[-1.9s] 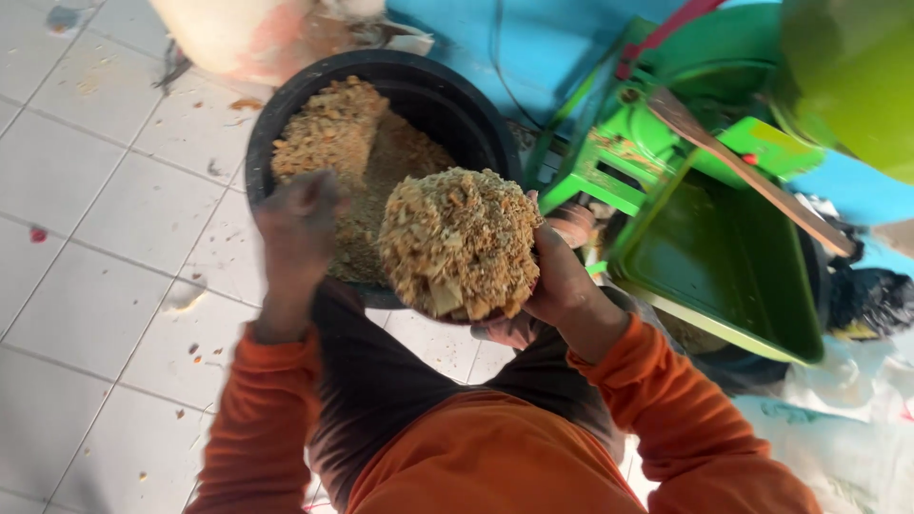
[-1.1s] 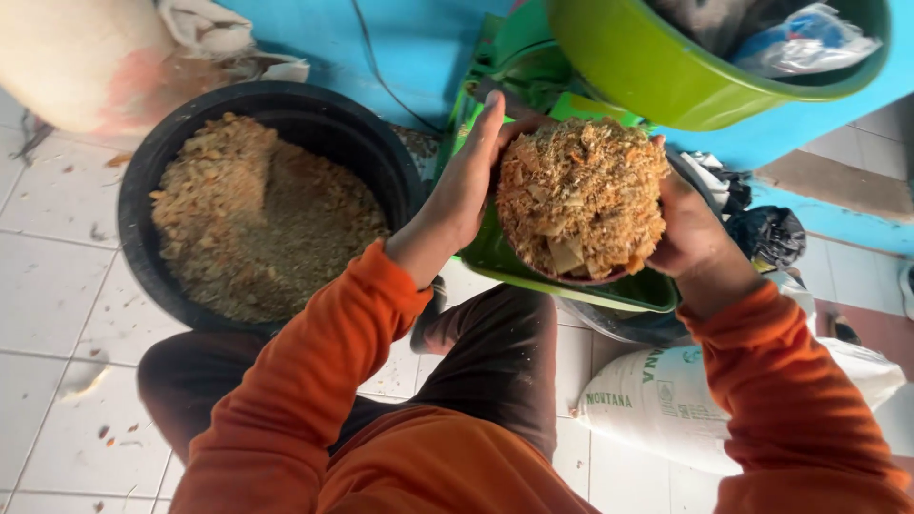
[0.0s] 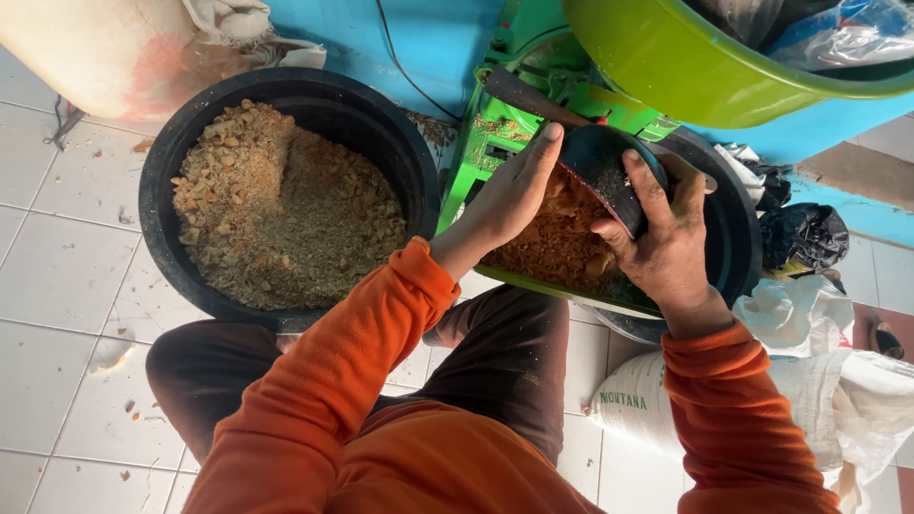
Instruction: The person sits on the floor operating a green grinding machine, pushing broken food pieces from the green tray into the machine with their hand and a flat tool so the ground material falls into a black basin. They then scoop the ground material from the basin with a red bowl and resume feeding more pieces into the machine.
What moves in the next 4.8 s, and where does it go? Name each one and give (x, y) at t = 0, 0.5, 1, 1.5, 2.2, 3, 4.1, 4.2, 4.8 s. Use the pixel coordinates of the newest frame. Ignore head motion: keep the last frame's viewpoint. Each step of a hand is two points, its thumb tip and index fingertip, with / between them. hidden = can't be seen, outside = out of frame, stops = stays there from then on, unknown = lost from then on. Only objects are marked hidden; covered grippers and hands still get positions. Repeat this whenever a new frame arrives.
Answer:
small dark bowl with red interior: (614, 174) (631, 176) (642, 178) (643, 191) (657, 182) (442, 176) (363, 190) stops
long wooden spatula: (571, 119) (571, 119) (571, 119) (571, 119) (571, 119) (571, 119) (571, 119) (571, 119) (604, 129)
heap of broken food pieces: (557, 228) (558, 228) (568, 235) (579, 237) (584, 228) stops
left hand: (549, 131)/(578, 124) (545, 154)/(548, 129) (561, 158)/(564, 112) (554, 195)/(564, 159) (562, 220)/(572, 198) (271, 158)/(284, 139) (250, 203)/(266, 185) (267, 184)/(270, 152) (547, 208)/(536, 156)
right hand: (585, 227)/(629, 156) (601, 241)/(653, 170) (620, 259)/(680, 181) (626, 279)/(690, 205) (638, 270)/(710, 198) (414, 276)/(452, 188) (293, 255)/(280, 226) (367, 332)/(349, 301) (714, 143)/(718, 132)

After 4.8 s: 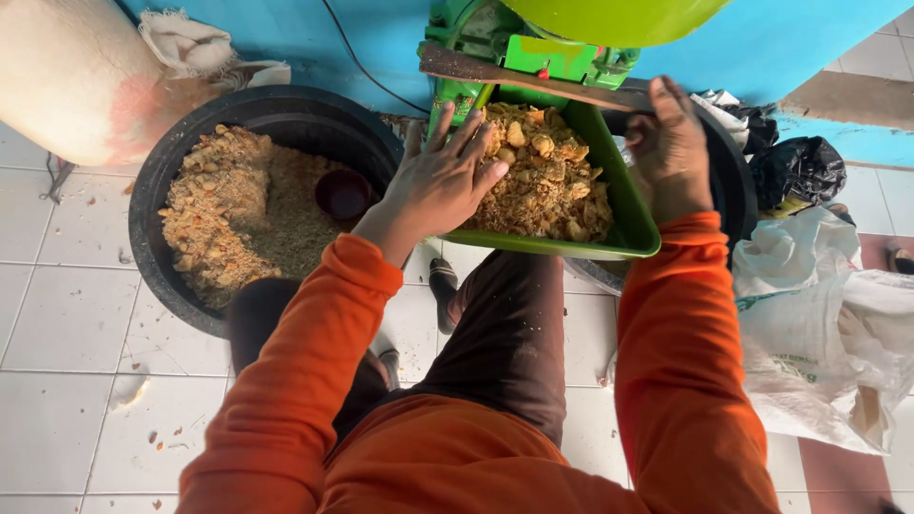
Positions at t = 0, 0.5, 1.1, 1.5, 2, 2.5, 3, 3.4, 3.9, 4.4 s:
long wooden spatula: (550, 84) (672, 113) (609, 140) (621, 134) (673, 130) (620, 137) (585, 127) (597, 139) (584, 123) (590, 135)
left hand: (501, 168)/(486, 122) (498, 186)/(485, 137) (507, 191)/(488, 144) (507, 160)/(491, 125) (513, 156)/(500, 138) (512, 154)/(504, 143) (505, 159)/(484, 163) (503, 161)/(485, 165) (499, 164)/(487, 164) (504, 176)/(499, 162)
right hand: (657, 78)/(665, 70) (798, 141)/(810, 148) (621, 194)/(654, 185) (646, 187)/(676, 183) (696, 184)/(732, 176) (646, 188)/(675, 180) (647, 204)/(678, 202) (621, 193)/(650, 190) (613, 187)/(646, 188) (613, 197)/(642, 194)

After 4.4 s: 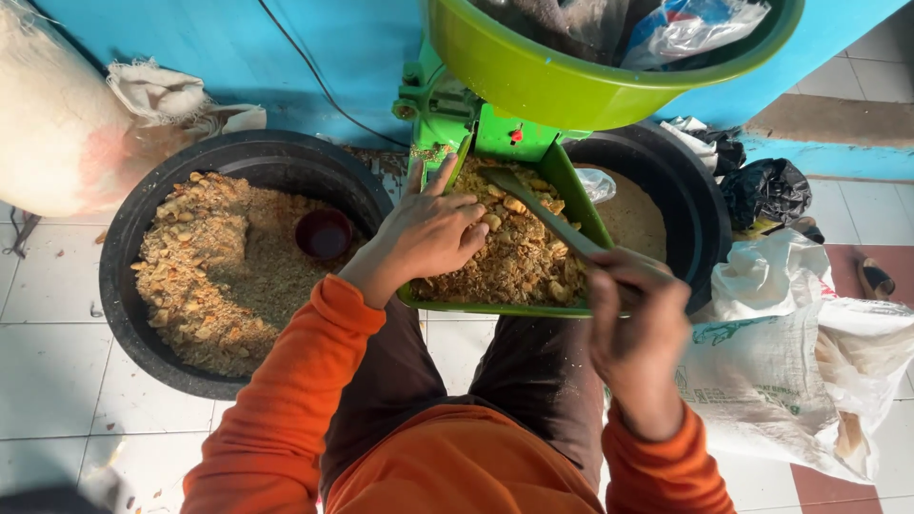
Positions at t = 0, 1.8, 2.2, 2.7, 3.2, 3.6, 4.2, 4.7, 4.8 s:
long wooden spatula: (563, 228) (575, 211) (597, 229) (566, 220) (606, 242) (580, 225) (609, 252) (574, 221) (576, 225)
left hand: (483, 230)/(478, 213) (529, 186)/(536, 165) (521, 181)/(512, 185) (457, 170)/(467, 149) (487, 155)/(494, 142) (482, 149)/(491, 152) (514, 154)/(508, 160) (483, 179)/(484, 188) (484, 170)/(483, 177)
right hand: (590, 263)/(618, 261) (583, 202)/(603, 195) (618, 226)/(640, 224) (609, 266)/(632, 264) (631, 277)/(666, 273) (611, 277)/(640, 276) (652, 307)/(683, 307) (597, 271)/(619, 267) (600, 270)/(621, 267)

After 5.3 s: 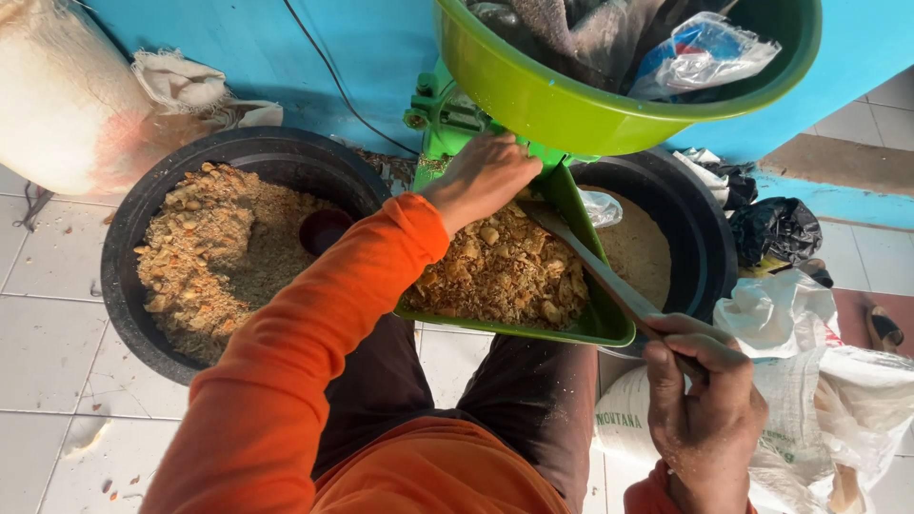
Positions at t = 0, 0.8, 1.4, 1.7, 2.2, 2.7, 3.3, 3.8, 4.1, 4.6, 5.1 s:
long wooden spatula: (611, 278) (566, 252) (571, 254) (583, 266) (579, 262) (626, 276) (614, 273) (607, 248) (598, 266) (624, 271) (587, 274)
left hand: (511, 163)/(508, 174) (450, 249)/(444, 253) (466, 218)/(476, 204) (508, 171)/(523, 158) (457, 210)/(448, 218) (475, 214)/(474, 215) (465, 204)/(459, 209) (494, 170)/(489, 181) (497, 174)/(490, 184) (496, 181)/(495, 191) (510, 166)/(512, 168)
right hand: (651, 343)/(681, 341) (603, 299)/(626, 298) (599, 287)/(619, 284) (610, 324)/(628, 319) (602, 305)/(620, 302) (684, 335)/(714, 332) (651, 320)/(678, 318) (633, 279)/(667, 277) (620, 311)/(665, 309) (656, 296)/(691, 293) (609, 326)/(643, 320)

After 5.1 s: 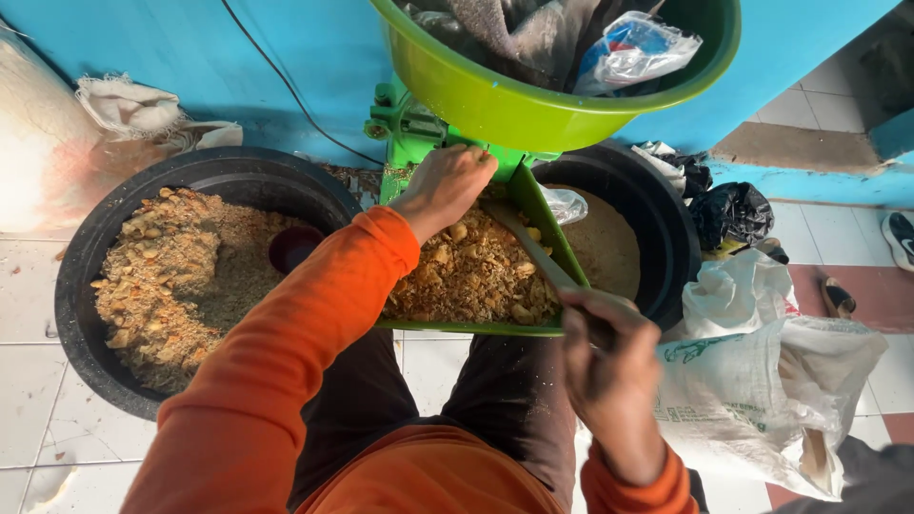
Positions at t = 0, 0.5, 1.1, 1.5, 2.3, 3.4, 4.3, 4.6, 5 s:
long wooden spatula: (548, 267) (546, 260) (535, 255) (555, 258) (562, 268) (584, 279) (612, 296) stops
left hand: (471, 169)/(474, 172) (449, 181)/(443, 191) (446, 208)/(438, 207) (457, 220)/(449, 212) (452, 206)/(455, 211) (456, 213)/(464, 207) (468, 189)/(472, 196) stops
right hand: (573, 315)/(604, 306) (568, 297)/(592, 294) (558, 292)/(580, 289) (584, 304)/(611, 303) (592, 310)/(618, 308) (624, 328)/(655, 326) (619, 354)/(645, 341) (619, 352)/(641, 337) (635, 345)/(660, 338)

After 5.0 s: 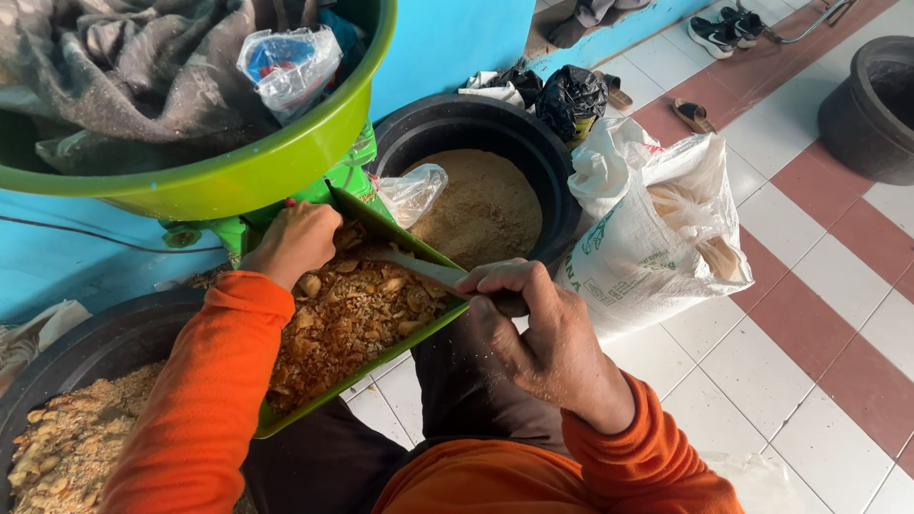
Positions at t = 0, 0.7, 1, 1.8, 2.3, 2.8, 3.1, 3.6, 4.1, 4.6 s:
long wooden spatula: (437, 273) (445, 279) (438, 281) (441, 286) (443, 290) (438, 289) (435, 289) (413, 274) (371, 275) (418, 264)
left hand: (314, 233)/(324, 241) (321, 235)/(338, 217) (322, 236)/(338, 215) (314, 239)/(337, 222) (319, 237)/(341, 224) (324, 234)/(352, 222) (331, 230)/(342, 226) (302, 228)/(314, 224) (293, 239)/(293, 251) (322, 279)/(312, 283)
right hand: (481, 305)/(494, 287) (495, 310)/(506, 293) (486, 324)/(499, 307) (485, 345)/(495, 331) (480, 347)/(492, 334) (482, 344)/(493, 331) (486, 341)/(496, 327) (465, 304)/(473, 290) (419, 299)/(431, 292) (478, 275)/(488, 262)

